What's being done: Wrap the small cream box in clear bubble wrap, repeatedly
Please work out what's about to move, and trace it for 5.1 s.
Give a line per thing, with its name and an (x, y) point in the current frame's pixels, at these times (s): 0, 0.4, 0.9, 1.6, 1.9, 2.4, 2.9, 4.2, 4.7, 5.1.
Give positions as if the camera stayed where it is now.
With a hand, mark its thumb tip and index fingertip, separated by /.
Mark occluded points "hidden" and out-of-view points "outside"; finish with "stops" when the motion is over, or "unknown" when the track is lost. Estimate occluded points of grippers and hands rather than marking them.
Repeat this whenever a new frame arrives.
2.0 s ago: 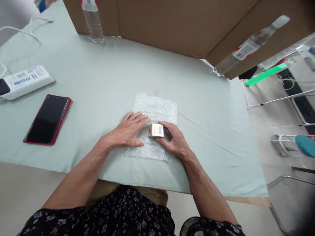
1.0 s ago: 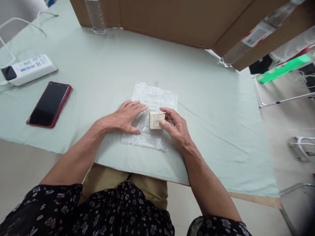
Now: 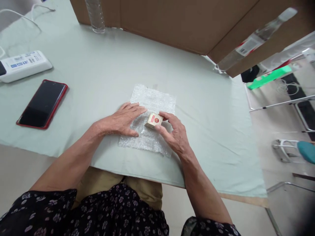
small cream box with red logo: (155, 121) (152, 122) (152, 122) (151, 120) (152, 122) (152, 122) (155, 122) (152, 131) (151, 134) (149, 131)
clear bubble wrap sheet: (149, 120) (149, 120) (149, 120) (149, 120) (149, 120) (150, 114) (153, 109) (149, 115) (149, 123) (147, 130)
left hand: (137, 135)/(148, 112) (137, 134)/(148, 112) (138, 134)/(148, 112) (139, 133)/(147, 112) (134, 145)/(142, 132) (145, 142)/(147, 135) (155, 121)/(149, 125) (151, 127)/(143, 128) (136, 146)/(136, 149) (135, 154)/(135, 156)
right hand: (154, 124)/(156, 114) (151, 128)/(151, 115) (151, 128)/(150, 114) (151, 126)/(151, 111) (157, 144)/(158, 130) (163, 133)/(157, 132) (159, 123)/(160, 126) (163, 130)/(161, 124) (171, 131)/(166, 132) (151, 136)/(147, 126)

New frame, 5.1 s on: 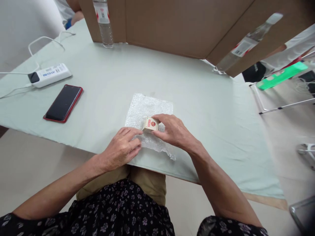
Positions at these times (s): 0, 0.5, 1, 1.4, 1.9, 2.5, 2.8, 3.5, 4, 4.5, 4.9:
small cream box with red logo: (151, 125) (151, 127) (152, 127) (152, 126) (152, 127) (142, 127) (143, 127) (148, 127) (152, 128) (155, 128) (156, 130)
clear bubble wrap sheet: (149, 125) (150, 118) (152, 116) (152, 116) (151, 116) (148, 115) (149, 116) (153, 115) (159, 115) (160, 120) (161, 120)
left hand: (138, 144)/(138, 146) (143, 131)/(141, 134) (146, 124)/(143, 127) (147, 122)/(144, 125) (148, 123)/(144, 126) (132, 122)/(134, 116) (128, 125)/(125, 120) (139, 123)/(135, 121) (148, 122)/(147, 122) (153, 127)/(154, 127) (154, 129)/(158, 126)
right hand: (153, 130)/(149, 121) (158, 140)/(157, 129) (158, 123)/(160, 126) (159, 123)/(161, 126) (162, 123)/(163, 124) (149, 130)/(144, 126) (148, 129)/(143, 126) (145, 129)/(144, 126) (150, 133)/(147, 130) (180, 127)/(179, 125) (166, 130)/(174, 119)

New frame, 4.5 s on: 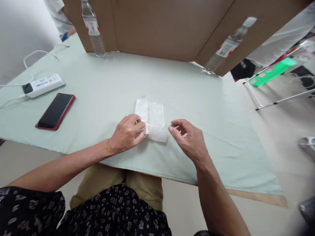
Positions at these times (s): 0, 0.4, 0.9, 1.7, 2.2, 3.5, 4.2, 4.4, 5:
small cream box with red logo: (144, 130) (145, 131) (144, 131) (142, 129) (142, 130) (143, 130) (142, 131) (142, 123) (142, 123)
clear bubble wrap sheet: (150, 121) (151, 121) (148, 120) (142, 118) (143, 120) (146, 121) (145, 129) (145, 120) (143, 119)
left hand: (142, 128)/(144, 128) (144, 131)/(148, 128) (145, 130)/(146, 129) (145, 126)/(145, 117) (143, 129)/(146, 118) (143, 127)/(142, 121) (140, 129)/(143, 123) (142, 127)/(144, 115) (143, 127)/(144, 114)
right hand: (169, 127)/(169, 125) (157, 131)/(165, 120) (153, 126)/(162, 113) (145, 134)/(143, 117) (157, 125)/(158, 112) (143, 113)/(144, 117) (146, 129)/(142, 122) (144, 118)/(143, 119) (148, 125)/(151, 113)

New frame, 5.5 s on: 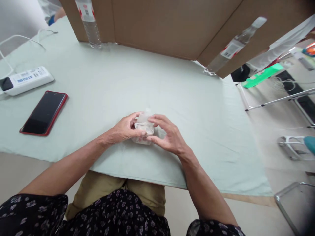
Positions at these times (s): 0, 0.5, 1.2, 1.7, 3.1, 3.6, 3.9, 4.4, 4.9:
small cream box with red logo: (144, 133) (142, 135) (143, 137) (142, 127) stops
left hand: (147, 134)/(148, 116) (143, 129)/(141, 113) (142, 133)/(145, 115) (142, 122)/(143, 113) (139, 121)/(139, 109) (135, 120)/(135, 106) (131, 116)/(133, 105) (133, 117)/(134, 107) (139, 124)/(141, 110)
right hand: (148, 136)/(148, 119) (144, 131)/(148, 115) (146, 121)/(146, 122) (144, 126)/(141, 125) (146, 130)/(148, 118) (156, 126)/(159, 119) (154, 125)/(157, 115) (156, 126)/(162, 106) (142, 138)/(141, 120)

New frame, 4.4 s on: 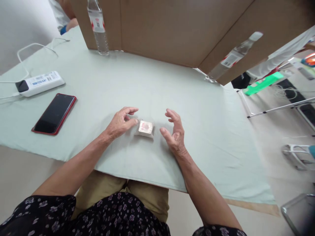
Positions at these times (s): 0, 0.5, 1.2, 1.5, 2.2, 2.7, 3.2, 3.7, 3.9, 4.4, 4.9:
small cream box with red logo: (145, 128) (146, 128) (145, 128) (145, 128) (145, 127) (147, 130) (150, 135) (147, 144) (145, 144) (143, 141) (147, 129)
clear bubble wrap sheet: (145, 129) (146, 128) (145, 128) (145, 128) (145, 127) (147, 130) (150, 133) (154, 135) (152, 134) (151, 129) (149, 131)
left hand: (137, 120)/(138, 110) (142, 127)/(144, 114) (142, 128)/(144, 114) (140, 129)/(144, 113) (138, 135)/(148, 114) (139, 137)/(150, 114) (142, 141)/(154, 117) (151, 138)/(152, 133) (150, 134)/(152, 128) (148, 129)/(151, 122) (146, 127)/(150, 118)
right hand: (159, 129)/(165, 110) (145, 141)/(145, 123) (144, 138)/(145, 123) (145, 138)/(145, 123) (150, 134)/(147, 128) (150, 133)/(146, 132) (160, 124)/(157, 125) (175, 114)/(170, 117) (168, 119)/(165, 114) (162, 119)/(166, 111) (157, 126)/(157, 122)

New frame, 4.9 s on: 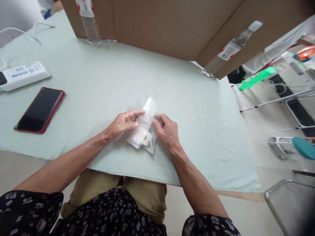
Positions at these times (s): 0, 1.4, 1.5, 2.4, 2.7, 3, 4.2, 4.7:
small cream box with red logo: (145, 138) (145, 138) (145, 138) (184, 113) (185, 112) (185, 112) (141, 125) (141, 124)
clear bubble wrap sheet: (145, 127) (143, 115) (143, 116) (139, 126) (139, 126) stops
left hand: (141, 123)/(146, 113) (135, 117)/(135, 101) (131, 112)/(134, 103) (122, 114)/(123, 104) (121, 115)/(126, 108) (121, 113)/(125, 110) (128, 127)/(137, 110) (128, 127)/(136, 111)
right hand: (152, 121)/(153, 117) (154, 126)/(153, 119) (154, 133)/(150, 132) (180, 113)/(188, 104) (158, 121)/(159, 109) (148, 129)/(150, 114) (143, 129)/(143, 115) (143, 131)/(140, 117)

